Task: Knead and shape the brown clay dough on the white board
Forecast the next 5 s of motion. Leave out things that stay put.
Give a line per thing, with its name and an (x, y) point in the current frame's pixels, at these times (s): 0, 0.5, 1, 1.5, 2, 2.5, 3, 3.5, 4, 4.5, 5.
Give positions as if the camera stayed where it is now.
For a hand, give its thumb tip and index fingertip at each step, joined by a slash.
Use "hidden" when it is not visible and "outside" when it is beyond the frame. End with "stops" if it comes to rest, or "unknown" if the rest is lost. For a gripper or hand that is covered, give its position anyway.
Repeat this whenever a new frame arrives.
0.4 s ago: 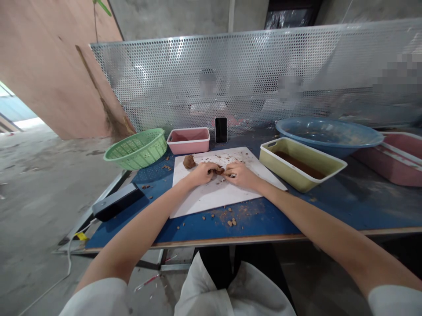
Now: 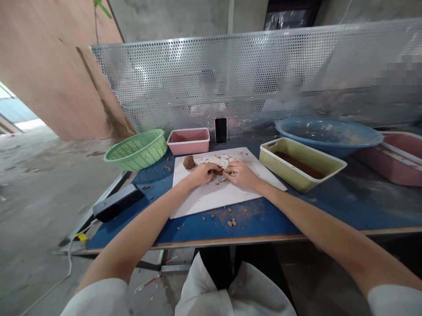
left hand: (210, 173)/(221, 172) (210, 173)/(221, 172) (210, 173)/(221, 171) (211, 173)/(221, 172) (211, 173)/(222, 162) (213, 173)/(220, 164) (216, 170)/(218, 165) (214, 174)/(222, 164) (220, 179)/(221, 165) stops
right hand: (224, 173)/(223, 177) (225, 172)/(225, 175) (225, 168)/(225, 172) (227, 171)/(233, 179) (226, 169)/(232, 179) (227, 164)/(233, 175) (227, 164)/(232, 175) (228, 164)/(235, 175) (228, 164)/(232, 174) (226, 169)/(222, 174) (221, 174)/(222, 181)

